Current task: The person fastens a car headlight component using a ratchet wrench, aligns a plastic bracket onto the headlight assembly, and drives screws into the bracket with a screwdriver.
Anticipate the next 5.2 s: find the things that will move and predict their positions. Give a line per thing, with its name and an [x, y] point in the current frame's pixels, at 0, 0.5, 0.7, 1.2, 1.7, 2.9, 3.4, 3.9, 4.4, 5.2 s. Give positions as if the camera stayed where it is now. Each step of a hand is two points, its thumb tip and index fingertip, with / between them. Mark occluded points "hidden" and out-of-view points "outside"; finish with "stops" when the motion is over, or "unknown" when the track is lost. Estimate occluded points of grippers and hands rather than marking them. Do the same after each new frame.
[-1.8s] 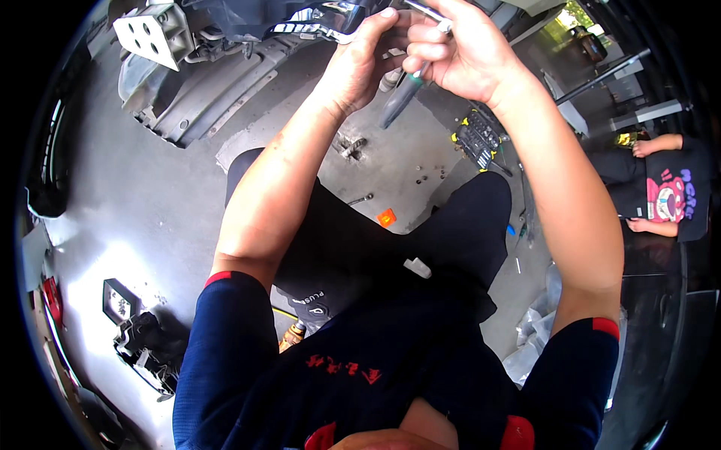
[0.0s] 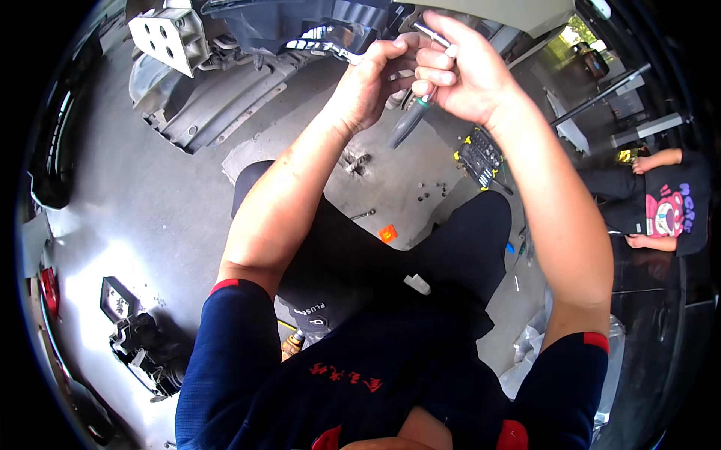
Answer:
ratchet wrench with green-black handle: [429, 94] [426, 92] [436, 39] [425, 35] [419, 33] [431, 99] [431, 37] [429, 37] [430, 93] [433, 35]
left hand: [401, 43]/[425, 47] [395, 42]/[425, 46] [398, 43]/[418, 47] [392, 44]/[416, 46] [394, 48]/[415, 45] [396, 53]/[414, 53] [398, 56]/[412, 51] [396, 57]/[410, 50] [408, 60]/[419, 55] [403, 54]/[415, 51]
right hand: [420, 22]/[409, 46] [423, 20]/[407, 43] [414, 35]/[428, 39] [413, 34]/[431, 42] [409, 42]/[430, 37] [416, 29]/[408, 51] [413, 29]/[427, 47] [409, 31]/[424, 38] [431, 20]/[414, 42] [418, 33]/[433, 42]

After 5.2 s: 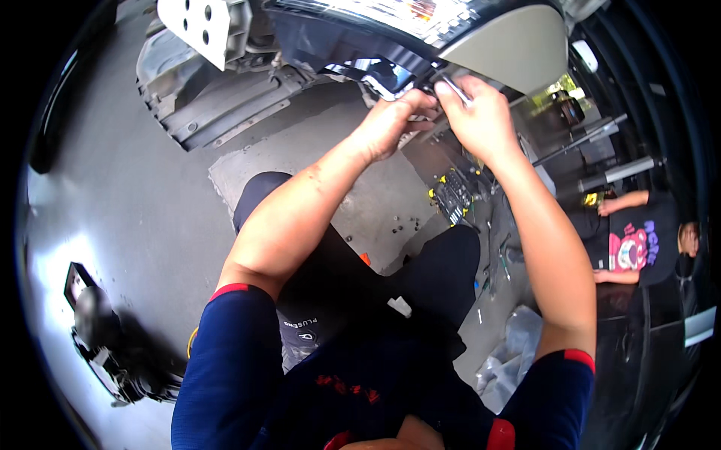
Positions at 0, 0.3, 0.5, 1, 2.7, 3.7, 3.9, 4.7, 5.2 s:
ratchet wrench with green-black handle: [456, 90] [456, 92] [446, 143] [452, 90] [447, 143] [445, 143] [445, 143] [452, 146] [443, 145]
right hand: [446, 86]/[454, 96] [448, 91]/[460, 96] [449, 86]/[441, 100] [442, 94]/[456, 94] [450, 87]/[438, 105] [448, 88]/[448, 102] [459, 81]/[442, 95] [458, 83]/[455, 95] [459, 79]/[451, 102]

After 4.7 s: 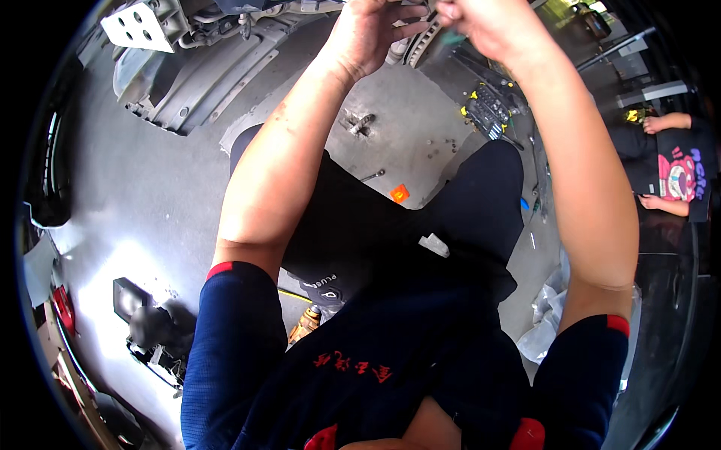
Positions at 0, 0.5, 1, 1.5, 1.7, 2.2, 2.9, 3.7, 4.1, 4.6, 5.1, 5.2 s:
ratchet wrench with green-black handle: [451, 36] [437, 37] [418, 32] [426, 37] outside [446, 32] outside outside outside [435, 33] [436, 40] outside
left hand: outside outside outside outside outside outside [394, 1]/outside [390, 4]/outside [389, 1]/outside outside outside outside

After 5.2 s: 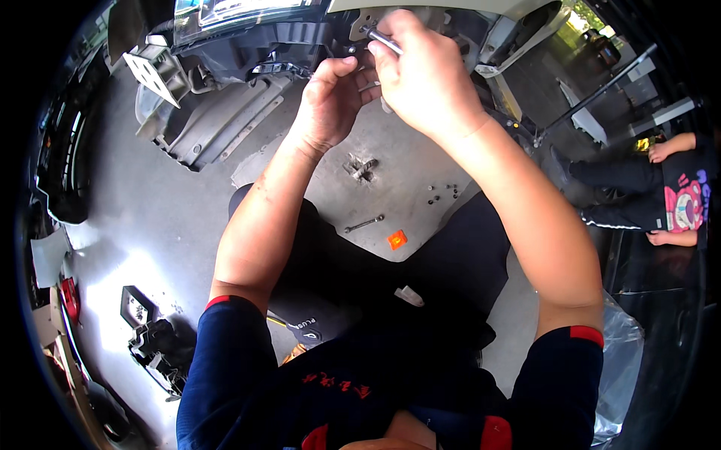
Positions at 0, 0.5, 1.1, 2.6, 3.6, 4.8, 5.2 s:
ratchet wrench with green-black handle: [386, 44] [381, 36] [372, 33] [362, 40] [379, 105] [379, 48] [453, 166]
left hand: [344, 57]/[378, 46] [331, 57]/[368, 50] [334, 62]/[366, 50] [353, 61]/[380, 53] [357, 64]/[378, 59] [351, 61]/[379, 53] [331, 53]/[369, 47]
right hand: [374, 43]/[382, 32] [371, 35]/[377, 35] [367, 44]/[378, 37] [380, 39]/[377, 26] [382, 34]/[384, 35] [374, 42]/[380, 26] [434, 128]/[433, 123]

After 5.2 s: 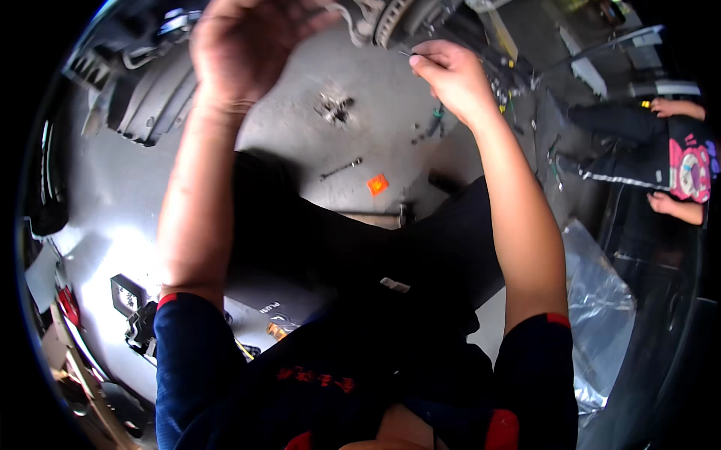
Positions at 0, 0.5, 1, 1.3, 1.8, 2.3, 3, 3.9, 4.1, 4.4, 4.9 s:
ratchet wrench with green-black handle: [438, 110] [401, 193] stops
black plastic bracket: [446, 182] [446, 182] [446, 182] [446, 182] [450, 63] outside outside outside outside outside outside
left hand: outside outside outside [199, 3]/outside [235, 4]/outside outside outside [167, 20]/outside [159, 29]/outside [160, 34]/outside [201, 3]/outside
right hand: [414, 63]/[414, 57] [392, 168]/[393, 169] [410, 173]/[409, 173] [436, 195]/[433, 198] [460, 82]/[457, 74] outside outside outside outside outside outside

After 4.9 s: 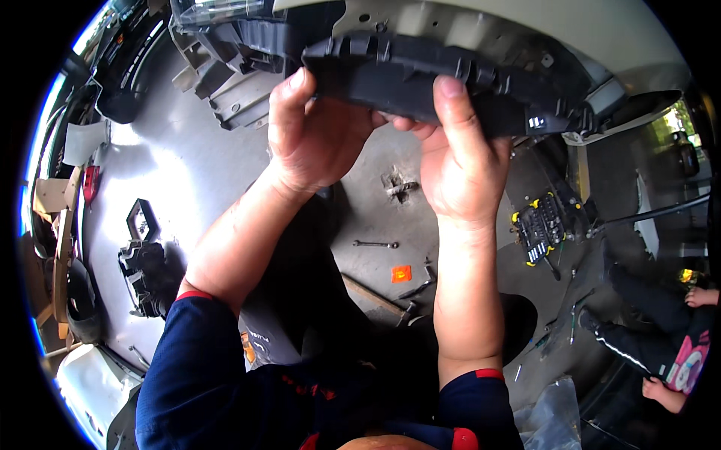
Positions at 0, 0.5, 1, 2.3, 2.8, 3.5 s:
black plastic bracket: [439, 84] [453, 66] [455, 61] [406, 87] [382, 57] [430, 61]
left hand: [278, 72]/[384, 49] [301, 87]/[397, 74] [273, 62]/[382, 32] [272, 26]/[378, 11] [316, 47]/[391, 31] [300, 37]/[360, 23]
right hand: [456, 82]/[436, 69] [452, 86]/[448, 82] [459, 61]/[458, 51] [435, 65]/[431, 51] [448, 48]/[449, 30] [428, 45]/[425, 45]

